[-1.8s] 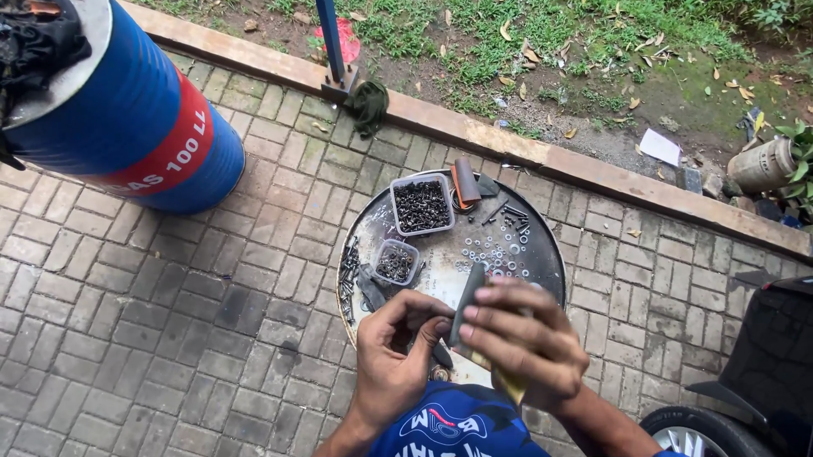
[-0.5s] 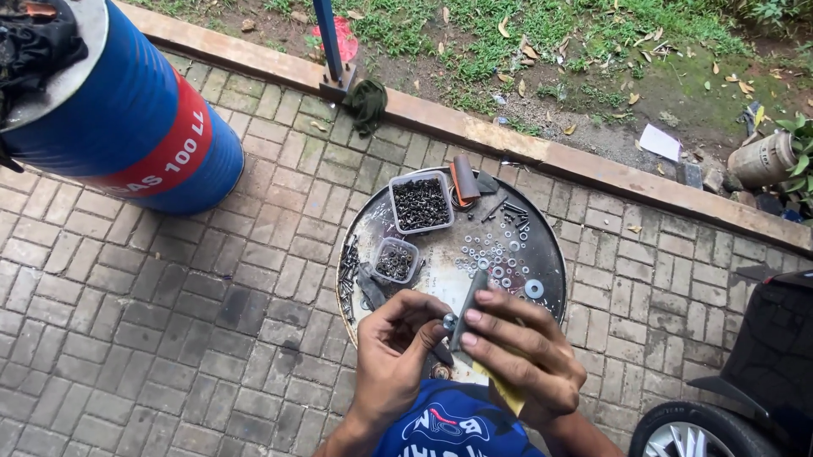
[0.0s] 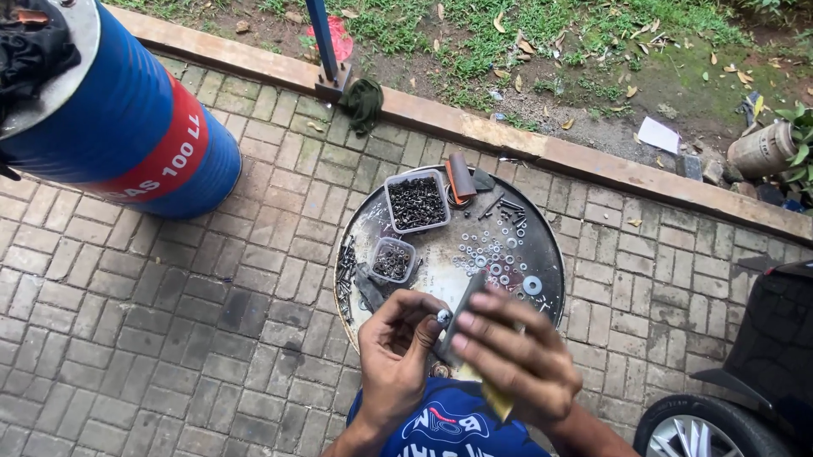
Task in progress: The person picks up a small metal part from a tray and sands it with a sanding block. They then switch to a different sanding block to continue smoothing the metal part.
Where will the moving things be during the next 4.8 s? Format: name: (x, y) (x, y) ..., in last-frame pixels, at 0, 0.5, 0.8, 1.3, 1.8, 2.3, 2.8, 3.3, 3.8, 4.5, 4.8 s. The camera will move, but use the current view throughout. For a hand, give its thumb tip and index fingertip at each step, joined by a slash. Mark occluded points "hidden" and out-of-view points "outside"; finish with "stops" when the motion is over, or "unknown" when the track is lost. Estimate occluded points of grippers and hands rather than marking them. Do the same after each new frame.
gray sandpaper block with yellow backing: (471, 335) (471, 333) (480, 317) (474, 341) (475, 345) (474, 338) (471, 349) stops
right hand: (452, 359)/(453, 342) (450, 357)/(451, 339) (465, 340)/(461, 324) (455, 367)/(453, 353) (459, 366)/(454, 351) (453, 365)/(455, 345) (456, 379)/(451, 363) (454, 380)/(452, 362) (449, 379)/(447, 366) (458, 369)/(457, 359) (453, 380)/(449, 370)

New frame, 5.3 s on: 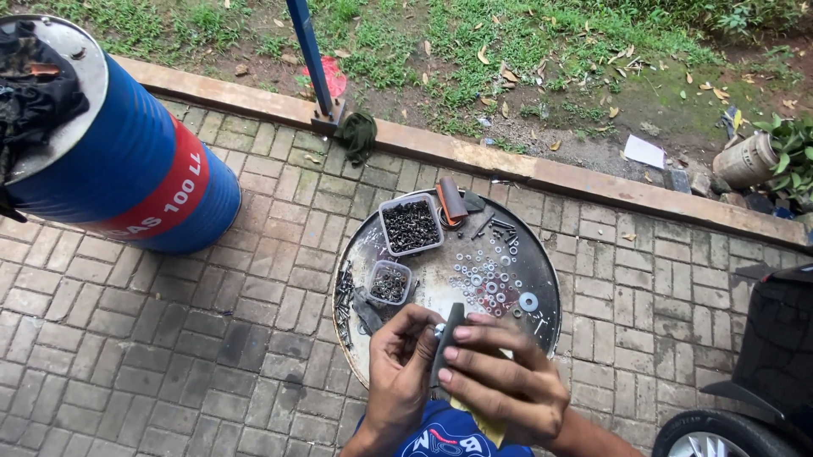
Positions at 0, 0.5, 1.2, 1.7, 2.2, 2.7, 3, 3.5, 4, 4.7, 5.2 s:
small metal bolt: (440, 330) (440, 322) (443, 323) (447, 326) (449, 332) (455, 337) (452, 335) (449, 334) (453, 347) stops
gray sandpaper block with yellow backing: (462, 361) (480, 320) (473, 329) (479, 327) (481, 329) (487, 334) (481, 334) (477, 336) (489, 320) (475, 365) (473, 360)
left hand: (437, 326)/(444, 332) (433, 323)/(435, 328) (442, 331)/(445, 331) (446, 336)/(446, 341) (446, 336)/(448, 342) (454, 345)/(452, 347) (449, 338)/(448, 342) (448, 341)/(443, 334) (449, 349)/(448, 348) (449, 346)/(452, 347) (439, 345)/(447, 348)
right hand: (442, 388)/(440, 376) (463, 344)/(468, 327) (462, 363)/(456, 344) (466, 350)/(462, 335) (460, 355)/(465, 336) (479, 355)/(471, 344) (457, 365)/(464, 343) (456, 362)/(460, 348) (482, 340)/(474, 327) (456, 395)/(459, 377) (462, 389)/(454, 371)

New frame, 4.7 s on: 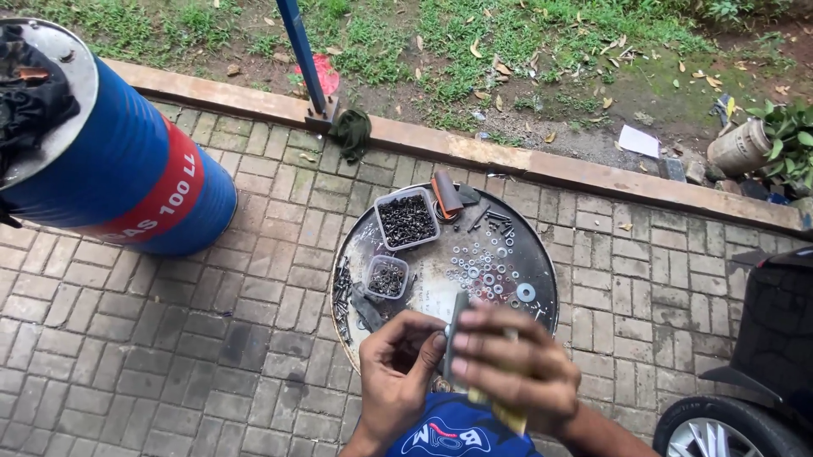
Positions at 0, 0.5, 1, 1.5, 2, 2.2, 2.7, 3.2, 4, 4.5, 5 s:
gray sandpaper block with yellow backing: (471, 353) (469, 348) (472, 335) (470, 326) (467, 328) (461, 349) (467, 343) (457, 355) (465, 350) stops
left hand: (445, 336)/(449, 337) (436, 336)/(443, 338) (436, 328)/(443, 334) (436, 325)/(439, 331) (435, 330)/(438, 329) (431, 332)/(435, 331) (432, 328)/(434, 330) (433, 327)/(434, 327) (435, 335)/(435, 334) (434, 334)/(434, 331) (432, 333)/(431, 329)
right hand: (453, 383)/(456, 365) (459, 377)/(450, 359) (456, 359)/(453, 344) (452, 347)/(451, 335) (456, 348)/(450, 338) (450, 374)/(442, 359) (447, 366)/(452, 353) (445, 385)/(439, 366) (453, 378)/(447, 360) (448, 379)/(445, 363) (447, 372)/(442, 358)

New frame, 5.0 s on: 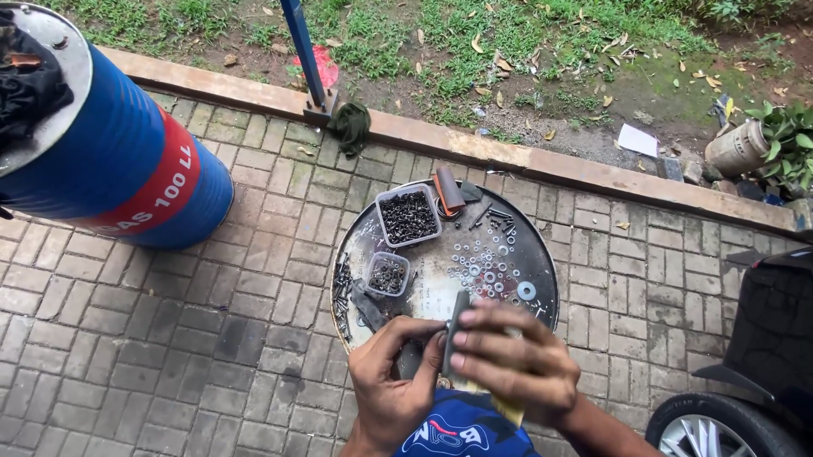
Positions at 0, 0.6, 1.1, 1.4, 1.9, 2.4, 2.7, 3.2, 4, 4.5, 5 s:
small metal bolt: (447, 328) (453, 330) (447, 331) (447, 334) (439, 337) (440, 348) (437, 343) (435, 349) (454, 319) (458, 331) (458, 347)
gray sandpaper block with yellow backing: (473, 350) (485, 331) (481, 326) (478, 338) (492, 304) (484, 329) (463, 374) (458, 378) (478, 317) (497, 322) (491, 342)
left hand: (441, 335)/(440, 330) (449, 335)/(448, 338) (443, 335)/(446, 339) (446, 341)/(445, 344) (431, 339)/(437, 344) (432, 345)/(441, 340) (435, 335)/(438, 332) (433, 334)/(438, 341) (449, 321)/(445, 312) (449, 331)/(448, 322) (452, 337)/(455, 336)
right hand: (457, 375)/(453, 360) (474, 348)/(467, 338) (469, 345)/(464, 333) (466, 363)/(460, 347) (486, 319)/(482, 314) (488, 360)/(482, 337) (441, 402)/(451, 386) (438, 405)/(437, 395) (486, 333)/(479, 323) (476, 360)/(496, 331) (474, 363)/(478, 352)

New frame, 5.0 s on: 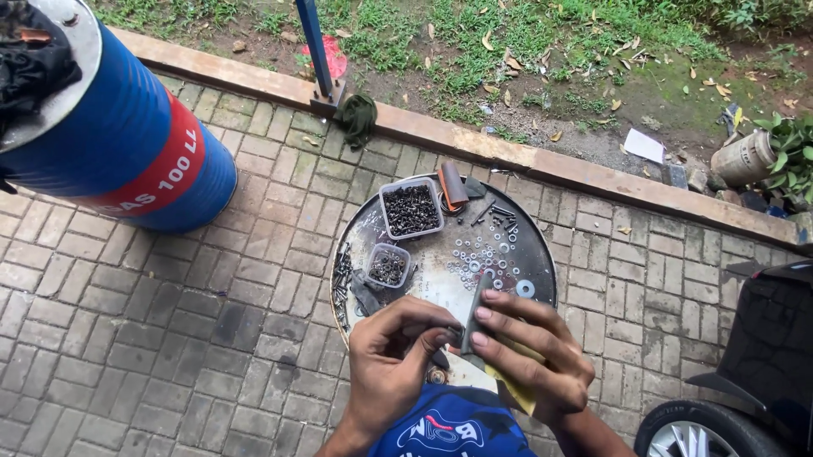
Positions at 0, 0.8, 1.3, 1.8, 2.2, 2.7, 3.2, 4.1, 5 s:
small metal bolt: (456, 335) (499, 372) (535, 381) (547, 370) (558, 374) (543, 353) (536, 345) (528, 351) (522, 349)
gray sandpaper block with yellow backing: (489, 331) (532, 384) (565, 389) (568, 403) (607, 358) (573, 385) (571, 365) (571, 346) (562, 381)
left hand: (451, 325)/(454, 324) (491, 363)/(495, 365) (530, 374)/(533, 376) (541, 366)/(546, 366) (550, 367)/(552, 359) (537, 350)/(539, 348) (531, 339)/(531, 338) (526, 346)/(520, 344) (521, 344)/(522, 344)
right hand: (472, 352)/(476, 340) (512, 400)/(516, 389) (540, 417)/(549, 396) (550, 428)/(558, 413) (607, 379)/(598, 364) (546, 408)/(565, 397) (550, 392)/(555, 373) (556, 362)/(555, 351) (541, 402)/(547, 390)

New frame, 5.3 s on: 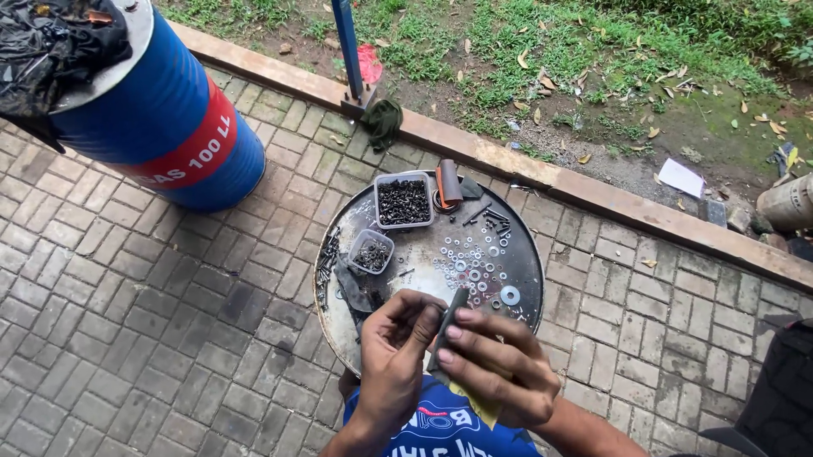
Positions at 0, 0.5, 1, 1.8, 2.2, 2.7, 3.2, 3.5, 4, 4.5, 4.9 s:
gray sandpaper block with yellow backing: (461, 347) (459, 349) (463, 328) (466, 330) (483, 301) (478, 319) (467, 337) (474, 323) (472, 342) (473, 349) (487, 323)
left hand: (436, 309)/(442, 313) (439, 312)/(442, 307) (438, 312)/(440, 305) (440, 312)/(441, 307) (442, 310)/(443, 303) (437, 311)/(440, 311) (427, 311)/(442, 310) (426, 315)/(442, 312) (423, 322)/(443, 313) (432, 319)/(447, 316) (450, 314)/(450, 307)
right hand: (438, 371)/(444, 358) (439, 375)/(438, 358) (443, 353)/(447, 334) (457, 349)/(449, 333) (474, 320)/(468, 302) (470, 338)/(462, 319) (451, 355)/(447, 340) (446, 349)/(454, 329) (449, 358)/(452, 348) (454, 371)/(456, 360) (479, 337)/(473, 331)

